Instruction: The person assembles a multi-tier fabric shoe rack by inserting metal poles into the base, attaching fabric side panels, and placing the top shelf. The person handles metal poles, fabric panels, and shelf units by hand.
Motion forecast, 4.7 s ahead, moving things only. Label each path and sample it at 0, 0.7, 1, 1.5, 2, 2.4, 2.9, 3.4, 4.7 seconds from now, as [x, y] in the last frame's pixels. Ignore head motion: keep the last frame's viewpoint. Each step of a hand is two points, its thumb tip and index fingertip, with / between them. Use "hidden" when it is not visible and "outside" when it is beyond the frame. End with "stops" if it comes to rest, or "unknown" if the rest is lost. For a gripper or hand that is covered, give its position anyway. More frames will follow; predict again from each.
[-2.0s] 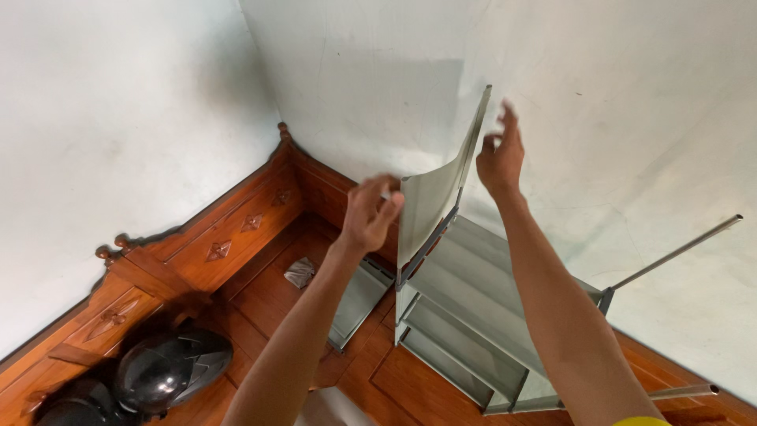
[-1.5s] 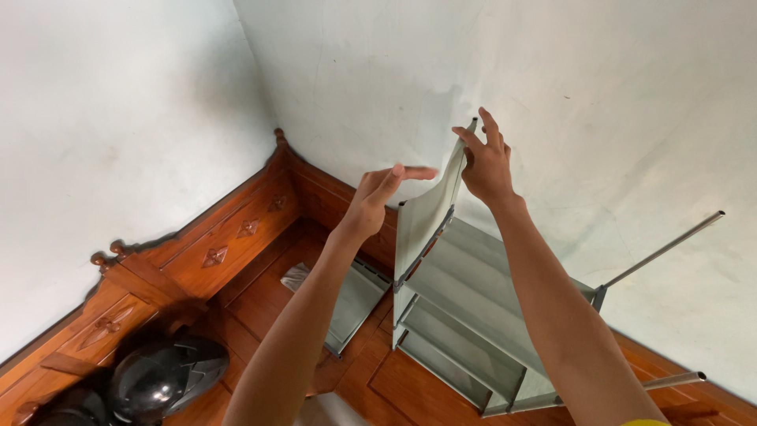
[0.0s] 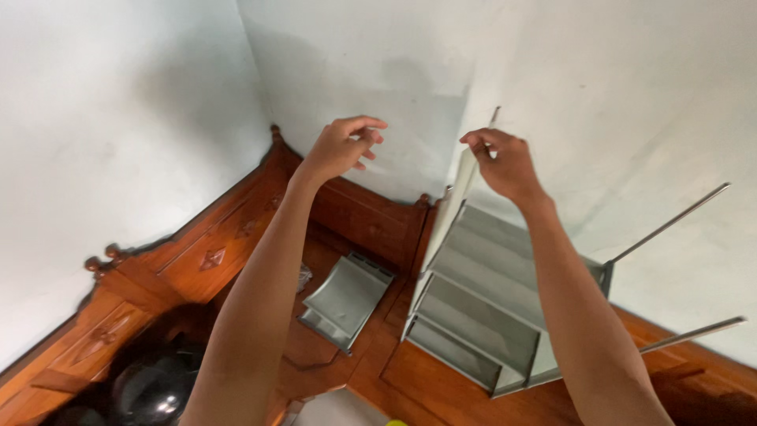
grey-green fabric side panel: [348, 296] [348, 296] [348, 296] [351, 301] [362, 316] [338, 291] [328, 243] [468, 125] outside
left hand: [374, 132]/[385, 127] [233, 203]/[245, 201] [255, 252]/[264, 250] [314, 296]/[316, 293] [326, 311]/[324, 312] [294, 285]/[292, 282] [272, 226]/[282, 206] [373, 198]/[381, 185] [643, 196]/[648, 185]
right hand: [470, 138]/[464, 138] [300, 207]/[298, 200] [324, 253]/[325, 247] [369, 281]/[370, 276] [382, 295]/[385, 289] [360, 276]/[364, 267] [357, 204]/[353, 199] [558, 159]/[567, 125] outside

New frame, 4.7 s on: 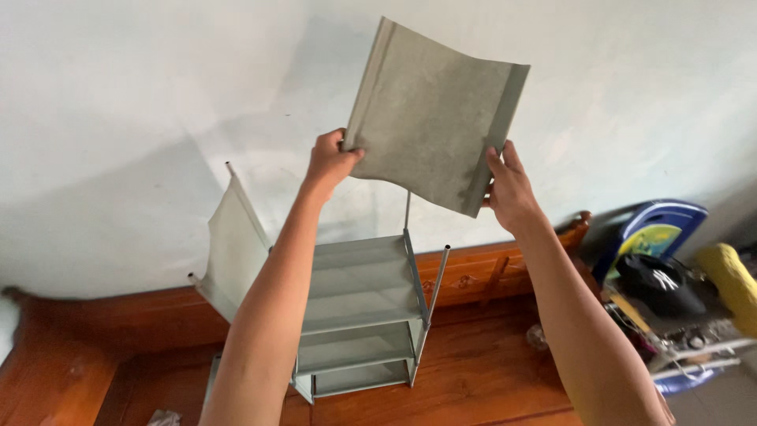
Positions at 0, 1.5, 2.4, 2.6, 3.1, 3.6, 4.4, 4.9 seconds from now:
grey-green fabric side panel: [434, 118] [499, 112] [493, 120] [492, 120] [499, 114] [497, 127] [499, 136] [492, 141]
left hand: [359, 150]/[359, 140] [421, 118]/[426, 114] [424, 122]/[432, 113] [424, 122]/[433, 113] [426, 126]/[435, 116] [423, 134]/[432, 124] [422, 133]/[427, 130] [422, 139]/[427, 135]
right hand: [489, 153]/[485, 141] [456, 215]/[465, 201] [448, 216]/[459, 203] [447, 217]/[458, 203] [449, 219]/[461, 209] [444, 223]/[457, 212] [442, 227]/[452, 223] [439, 235]/[453, 228]

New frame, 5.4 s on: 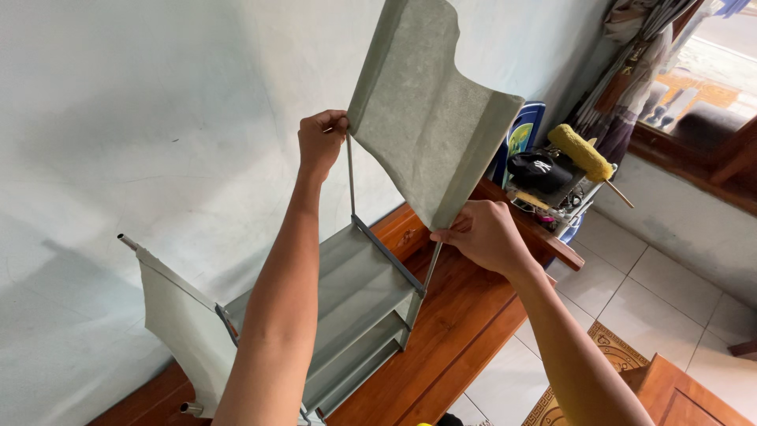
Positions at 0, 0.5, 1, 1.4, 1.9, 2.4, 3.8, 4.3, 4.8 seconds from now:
grey-green fabric side panel: [428, 118] [422, 122] [415, 149] [406, 160] [415, 146] [399, 189] [386, 211] [376, 231] [376, 231]
left hand: [345, 122]/[351, 117] [346, 128]/[351, 117] [349, 138]/[355, 130] [354, 135]/[358, 122] [348, 153]/[354, 142] [344, 162]/[349, 154] [310, 228]/[303, 219] [243, 362]/[244, 334] outside
right hand: [433, 236]/[441, 224] [433, 238]/[437, 224] [435, 238]/[438, 224] [437, 241]/[436, 228] [443, 235]/[446, 229] [428, 262]/[428, 251] [423, 240]/[433, 236] [420, 209]/[425, 188] outside

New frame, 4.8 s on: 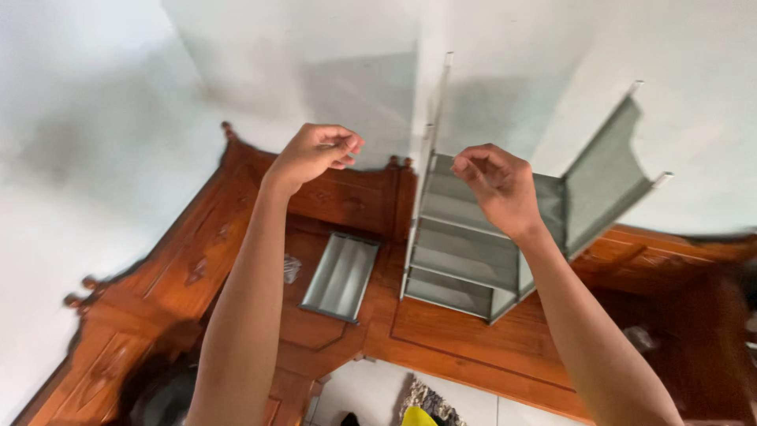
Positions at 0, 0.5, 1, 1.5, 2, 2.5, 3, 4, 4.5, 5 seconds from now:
grey fabric shelf with dark plastic ends: [341, 277] [341, 277] [341, 277] [355, 275] [346, 278] [293, 246] [307, 248] [522, 348] [573, 173] [578, 122]
left hand: [355, 138]/[359, 144] [240, 199]/[248, 202] [266, 253]/[274, 250] [322, 303]/[312, 302] [303, 312]/[298, 308] [193, 277]/[200, 271] [189, 182]/[210, 185] [432, 141]/[421, 137] outside/[493, 25] [464, 22]/[471, 21]
right hand: [462, 164]/[458, 161] [310, 205]/[303, 200] [332, 233]/[329, 233] [378, 268]/[383, 267] [365, 276]/[367, 271] [343, 256]/[348, 244] [430, 269]/[414, 271] [693, 301]/[668, 283] outside outside

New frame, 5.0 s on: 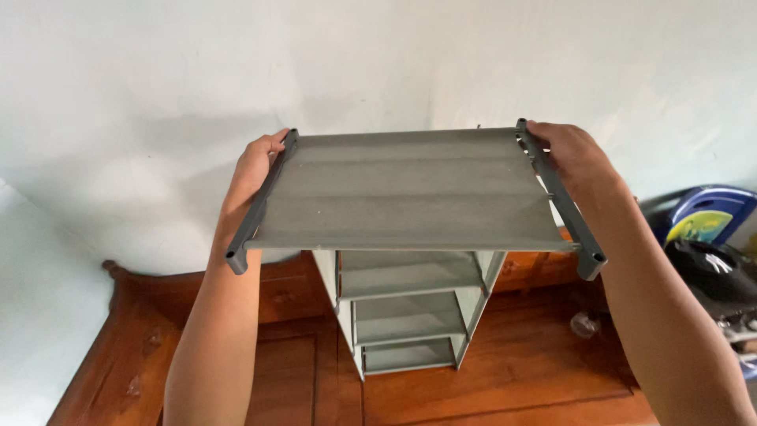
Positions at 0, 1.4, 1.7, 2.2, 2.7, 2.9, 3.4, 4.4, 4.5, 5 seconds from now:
grey fabric shelf with dark plastic ends: [409, 189] [404, 139] [410, 138] [413, 135] [412, 150] [409, 156] [411, 165] [410, 175] [410, 176] [412, 181]
left hand: [279, 140]/[292, 130] [303, 126]/[311, 134] [303, 126]/[308, 135] [301, 124]/[306, 128] [307, 125]/[311, 134] [309, 130]/[313, 132] [309, 134]/[312, 133] [312, 130]/[315, 138] stops
right hand: [533, 123]/[525, 144] [493, 127]/[485, 122] [497, 128]/[488, 117] [500, 124]/[491, 118] [490, 117]/[491, 114] [484, 107]/[491, 126] [483, 108]/[487, 122] [482, 111]/[483, 123] stops

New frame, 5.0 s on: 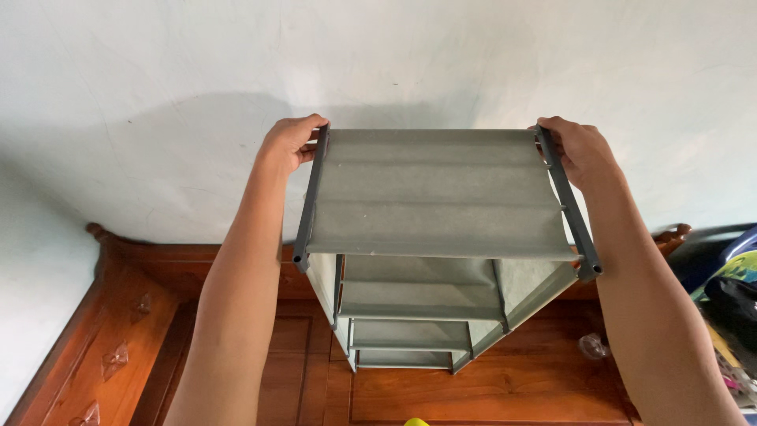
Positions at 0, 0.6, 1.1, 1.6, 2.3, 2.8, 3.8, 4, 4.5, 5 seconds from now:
grey fabric shelf with dark plastic ends: [436, 191] [431, 187] [430, 189] [426, 199] [426, 201] [424, 204] [431, 188] [431, 188] [411, 180] [410, 172]
left hand: [325, 120]/[325, 127] [321, 121]/[328, 132] [317, 121]/[326, 133] [320, 123]/[326, 133] [317, 125]/[324, 135] [317, 129]/[324, 137] [287, 162]/[273, 162] [363, 170]/[363, 171] [522, 234]/[531, 235] [515, 223]/[511, 232]
right hand: [544, 119]/[534, 133] [538, 120]/[536, 134] [537, 124]/[533, 142] [537, 127]/[528, 138] [535, 128]/[527, 140] [533, 130]/[526, 140] [588, 197]/[582, 198] [584, 264]/[578, 247] [551, 274]/[563, 251] [549, 259]/[557, 254]

